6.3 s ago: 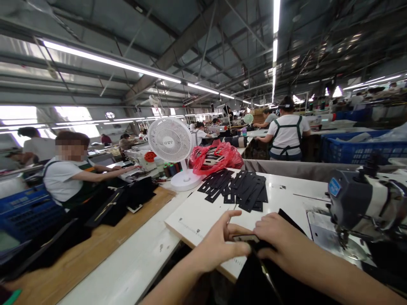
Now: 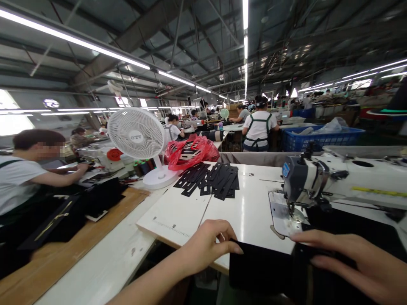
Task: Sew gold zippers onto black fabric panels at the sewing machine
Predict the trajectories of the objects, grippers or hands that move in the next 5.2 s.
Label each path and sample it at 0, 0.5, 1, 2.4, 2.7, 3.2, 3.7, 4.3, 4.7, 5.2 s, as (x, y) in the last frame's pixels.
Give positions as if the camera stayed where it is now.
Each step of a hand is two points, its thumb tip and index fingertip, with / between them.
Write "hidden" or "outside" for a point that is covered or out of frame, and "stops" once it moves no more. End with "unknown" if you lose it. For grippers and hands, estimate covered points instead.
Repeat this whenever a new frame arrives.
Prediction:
black fabric panel with gold zipper: (305, 278) (296, 277) (289, 262) (288, 229) (278, 225) (267, 228) (267, 246) (257, 242) (244, 253) (247, 260)
left hand: (244, 254)/(241, 250) (286, 288)/(280, 245) (278, 261)/(280, 253) (232, 202)/(226, 195) (237, 225)/(224, 214) (271, 235)/(260, 221) (267, 246)/(264, 227) (245, 239)/(243, 236) (236, 238)/(229, 240) (240, 246)/(231, 249)

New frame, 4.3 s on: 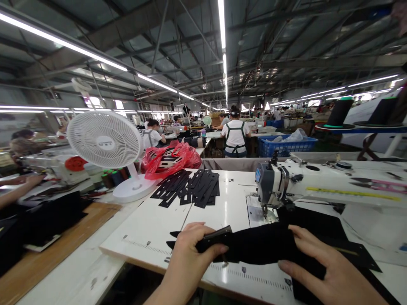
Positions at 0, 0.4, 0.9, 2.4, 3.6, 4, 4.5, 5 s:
black fabric panel with gold zipper: (232, 247) (220, 260) (222, 268) outside outside (226, 302) (227, 294) (226, 291)
left hand: (221, 246)/(219, 243) (213, 246)/(206, 249) (216, 254)/(208, 258) (220, 287)/(220, 284) (216, 290)/(219, 267) (217, 282)/(222, 282) (213, 277)/(218, 281) (209, 274)/(213, 277)
right hand: (282, 255)/(283, 246) (281, 252)/(276, 242) (268, 232)/(270, 222) (254, 242)/(258, 248) (258, 254)/(257, 248) (251, 240)/(255, 232) (254, 235)/(259, 240) (255, 238)/(258, 232)

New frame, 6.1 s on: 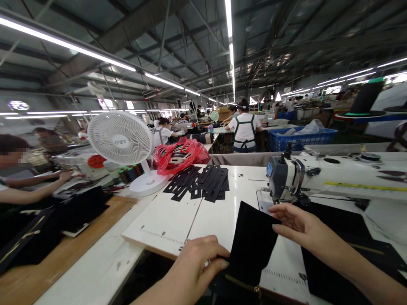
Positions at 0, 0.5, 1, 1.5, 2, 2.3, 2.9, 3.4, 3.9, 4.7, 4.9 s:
black fabric panel with gold zipper: (243, 281) (254, 283) (245, 281) (243, 284) (243, 274) (237, 246) (225, 233) (217, 225) (209, 236) (186, 232) (177, 234)
left hand: (224, 259)/(232, 260) (231, 274)/(239, 273) (229, 266)/(236, 268) (232, 269)/(239, 263) (229, 253)/(235, 247) (227, 228)/(230, 226) (216, 225)/(216, 223) (212, 211)/(213, 211) (206, 219)/(207, 215) (186, 212)/(186, 210) (176, 215)/(177, 213)
right hand: (272, 224)/(268, 214) (254, 221)/(245, 210) (255, 216)/(251, 213) (251, 206)/(251, 211) (249, 199)/(247, 201) (245, 192)/(245, 193) (216, 191)/(220, 193) (219, 181)/(221, 182) (227, 194)/(226, 188) (205, 186)/(209, 187) (198, 189)/(201, 188)

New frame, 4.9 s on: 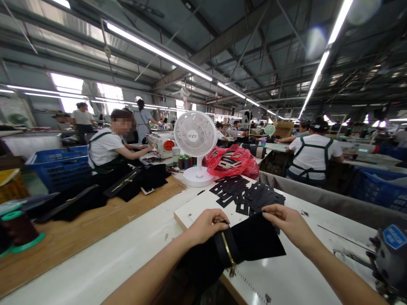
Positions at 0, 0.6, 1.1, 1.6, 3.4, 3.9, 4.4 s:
black fabric panel with gold zipper: (228, 249) (224, 251) (227, 252) (236, 261) (274, 276) (269, 284) (273, 290)
left hand: (229, 227)/(230, 225) (223, 230)/(222, 227) (227, 230)/(221, 227) (237, 238)/(235, 227) (222, 276)/(216, 270) (221, 255)/(220, 244) (225, 275)/(225, 257)
right hand: (262, 213)/(261, 212) (250, 205)/(249, 204) (249, 203)/(247, 200) (237, 237)/(237, 220) unknown

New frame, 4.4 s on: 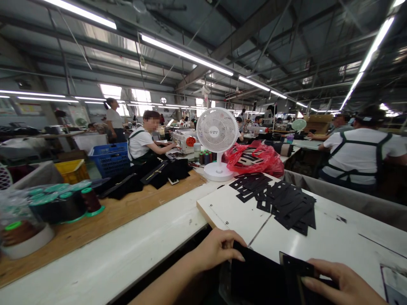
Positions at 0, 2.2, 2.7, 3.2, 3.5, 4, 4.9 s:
black fabric panel with gold zipper: (298, 283) (191, 188) hidden hidden hidden hidden hidden
left hand: (247, 260)/(246, 246) (193, 183)/(191, 182) (263, 254)/(267, 239) outside outside outside outside

